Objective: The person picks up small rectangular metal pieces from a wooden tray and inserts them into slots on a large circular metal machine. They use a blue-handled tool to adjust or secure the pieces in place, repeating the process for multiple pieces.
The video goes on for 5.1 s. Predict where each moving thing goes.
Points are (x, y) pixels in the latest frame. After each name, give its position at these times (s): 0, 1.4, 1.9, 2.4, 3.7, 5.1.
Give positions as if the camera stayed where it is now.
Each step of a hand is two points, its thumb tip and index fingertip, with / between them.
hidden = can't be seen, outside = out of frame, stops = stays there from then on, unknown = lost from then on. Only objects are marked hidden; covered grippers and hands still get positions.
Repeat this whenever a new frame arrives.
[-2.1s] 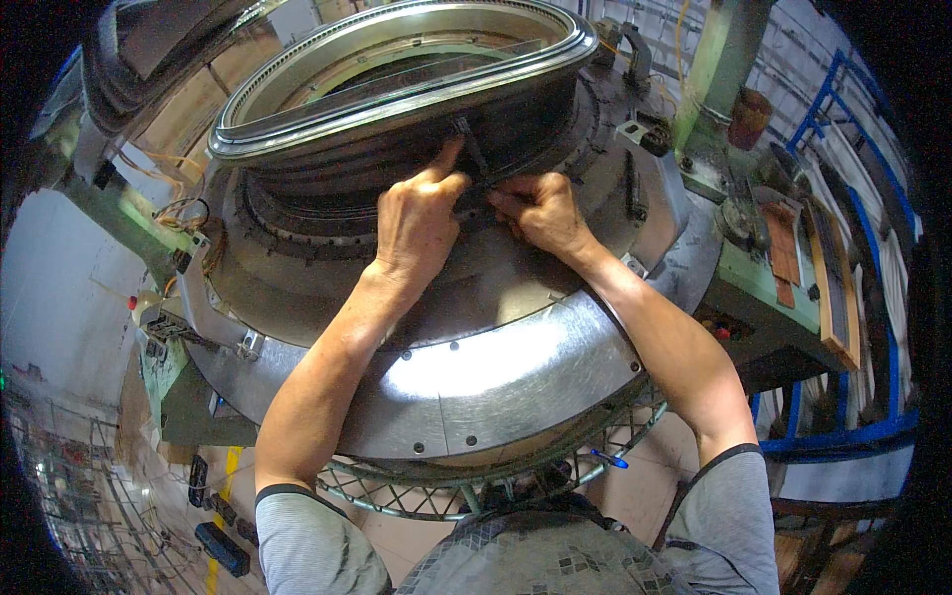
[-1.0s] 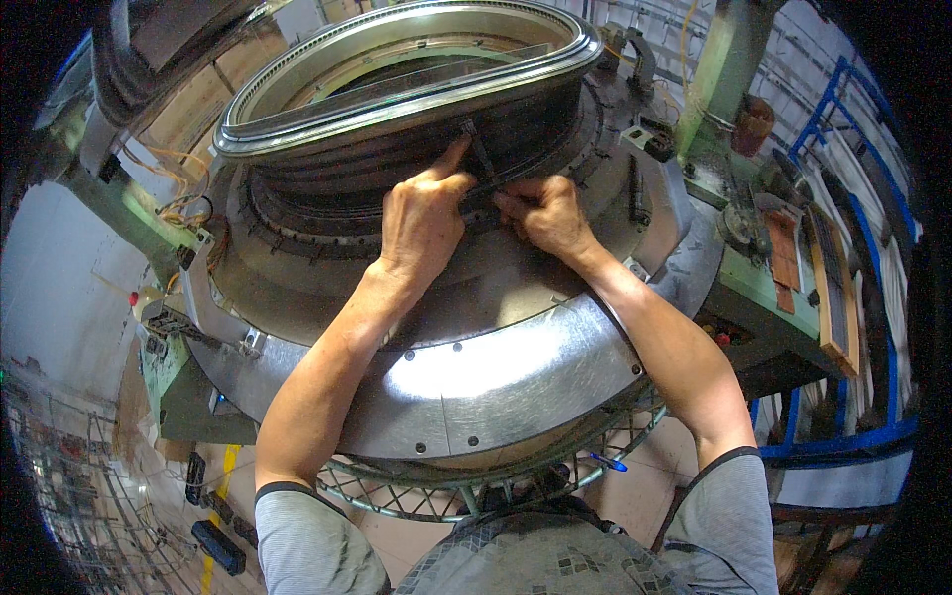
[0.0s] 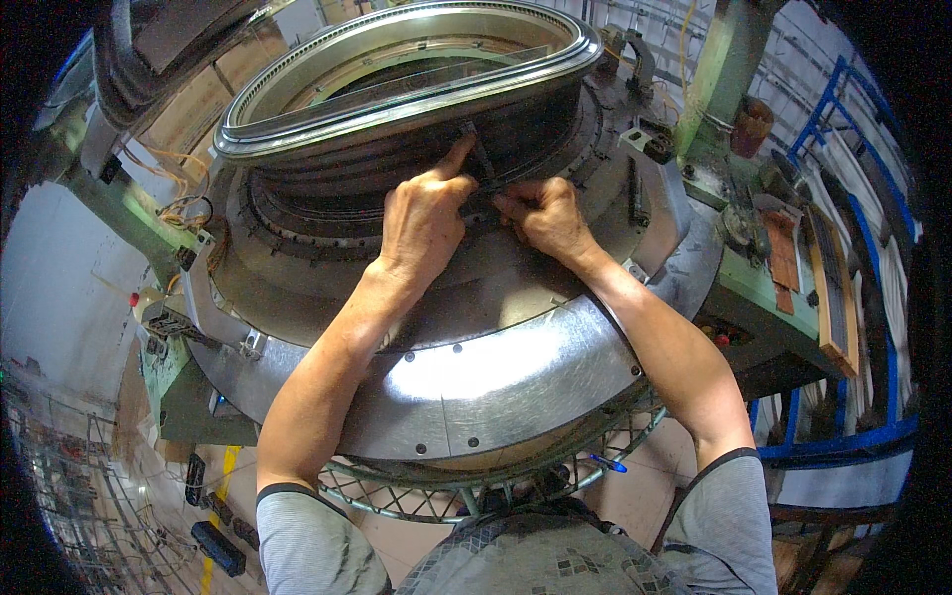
left hand: (445, 202)/(466, 188) (440, 202)/(465, 189) (439, 202)/(459, 194) (442, 201)/(461, 195) (438, 197)/(436, 201) (420, 185)/(454, 125)
right hand: (499, 204)/(498, 201) (495, 198)/(500, 205) (498, 201)/(499, 203) (500, 202)/(502, 202) (493, 200)/(502, 203) (472, 153)/(457, 151)

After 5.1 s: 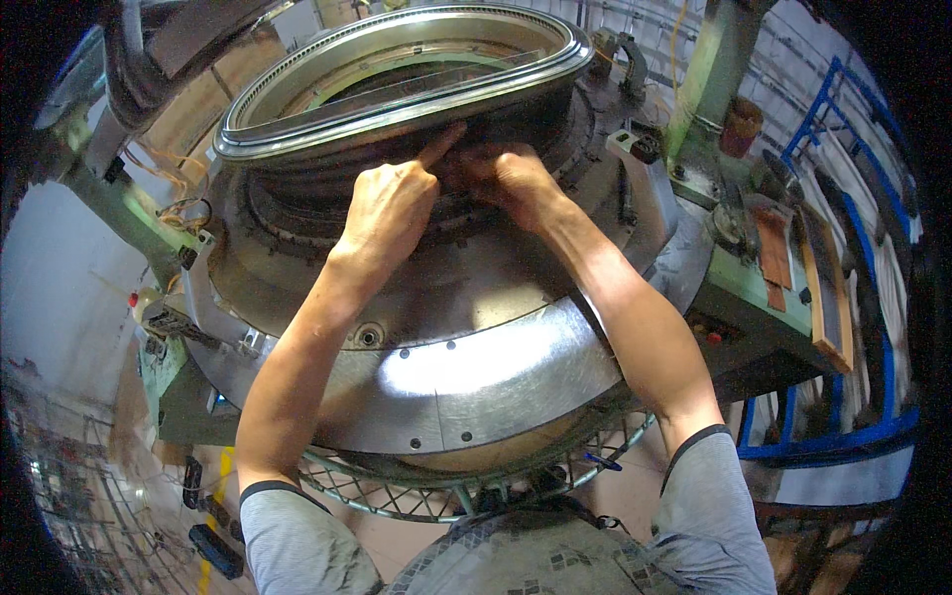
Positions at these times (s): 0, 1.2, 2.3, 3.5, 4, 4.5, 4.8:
bunch of thin metal needles: (461, 155) (488, 152) stops
left hand: (414, 188)/(447, 130) (475, 193)/(477, 178) (472, 226)/(481, 187) stops
right hand: (465, 156)/(451, 154) (500, 201)/(498, 209) (502, 196)/(502, 195) stops

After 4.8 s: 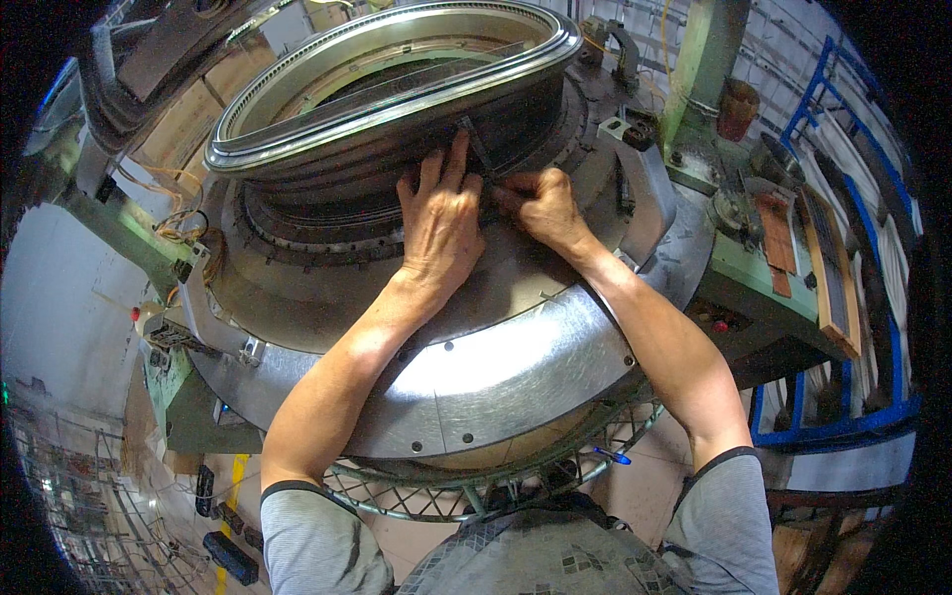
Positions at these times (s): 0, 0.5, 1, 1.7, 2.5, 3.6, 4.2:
left hand: (464, 217)/(469, 184) (463, 219)/(468, 190) (464, 219)/(468, 188) (462, 215)/(467, 189) (459, 214)/(465, 188) (458, 213)/(466, 183) (434, 207)/(458, 151)

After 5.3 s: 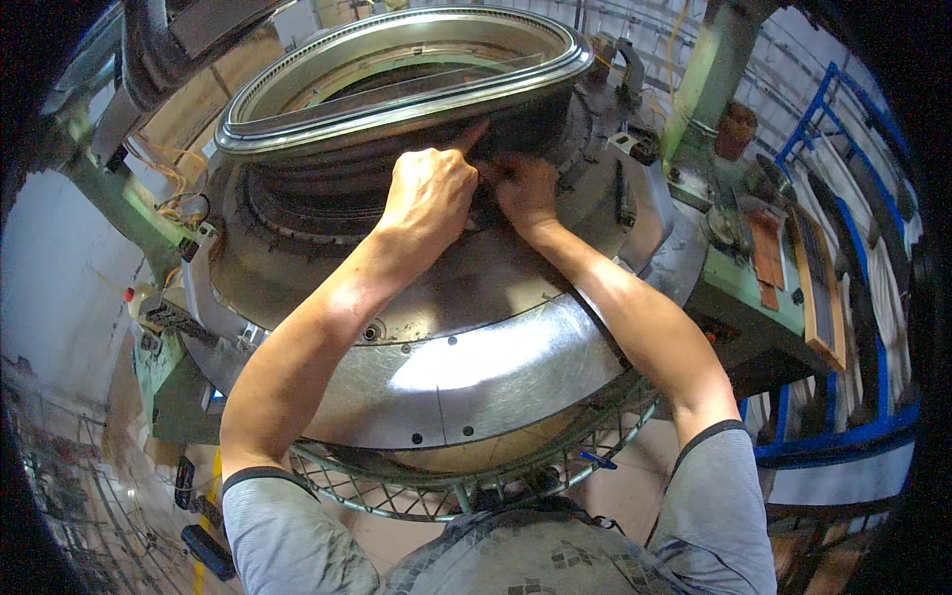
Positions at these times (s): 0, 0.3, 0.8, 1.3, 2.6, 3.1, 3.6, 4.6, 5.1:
blue-handled air blow gun: (602, 463) (602, 463) (602, 463) (602, 463) (598, 461) (639, 464) (574, 297) (571, 477) (569, 481)
left hand: (471, 207)/(444, 192) (461, 200)/(443, 190) (443, 208)/(458, 154) (439, 198)/(459, 141) (473, 216)/(481, 178) (449, 218)/(449, 173) (460, 209)/(463, 164) (434, 188)/(455, 147) (384, 232)/(370, 178)
right hand: (480, 171)/(490, 170) (470, 161)/(486, 163) (472, 167)/(504, 153) (486, 148)/(473, 145) (590, 474)/(607, 458) (637, 460)/(629, 457) (537, 303)/(561, 334) (576, 469)/(590, 451) (706, 340)/(703, 330)

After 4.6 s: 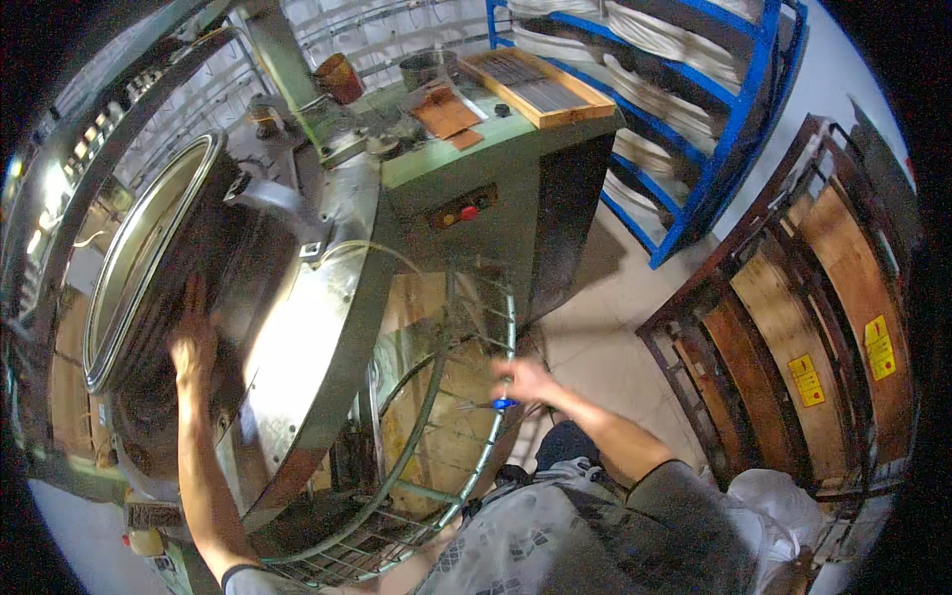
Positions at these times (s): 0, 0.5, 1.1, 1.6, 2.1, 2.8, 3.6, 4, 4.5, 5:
bunch of thin metal needles: hidden hidden hidden hidden (530, 78) (531, 75) (516, 114) (464, 353) (494, 431) (466, 436)
left hand: (212, 312)/(199, 277) (188, 362)/(161, 340) (503, 172)/(488, 142) (538, 98)/(515, 86) (539, 102)/(514, 92) (541, 102)/(515, 90) (530, 112)/(506, 112) (478, 348)/(446, 351) (498, 429)/(481, 426) (477, 433)/(459, 433)
right hand: (494, 395)/(496, 372) (486, 214)/(475, 212) (561, 130)/(556, 133) (537, 83)/(544, 86) (531, 87)/(536, 89) (545, 90)/(538, 83) (553, 139)/(558, 133) (502, 255)/(496, 253) (468, 205)/(468, 200) (458, 203)/(475, 208)

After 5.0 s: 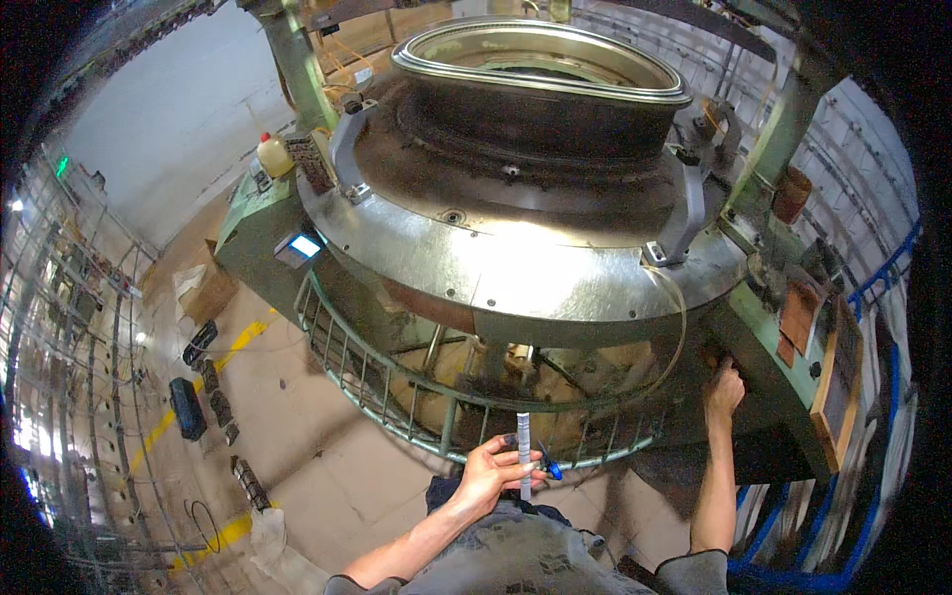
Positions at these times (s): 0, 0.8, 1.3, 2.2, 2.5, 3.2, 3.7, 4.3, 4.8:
blue-handled air blow gun: (552, 469) (552, 469) (552, 469) (552, 469) (552, 469) (565, 475) (465, 477) (548, 457) (529, 446)
bunch of thin metal needles: (524, 454) (446, 418) (461, 413) (378, 362) (369, 339) (397, 369) (422, 384) (412, 403) (399, 405)
left hand: (530, 464)/(523, 445) (447, 422)/(449, 407) (459, 417)/(461, 399) (376, 376)/(383, 367) (364, 344)/(376, 340) (391, 380)/(403, 356) (425, 393)/(427, 365) (415, 414)/(424, 380) (389, 419)/(406, 398)
right hand: (724, 359)/(723, 376) (742, 376)/(742, 371) (715, 376)/(717, 385) (380, 339)/(382, 339) (379, 324)/(386, 322) (549, 475)/(571, 471) (453, 478)/(461, 480) (530, 452)/(543, 448) (489, 436)/(490, 434)

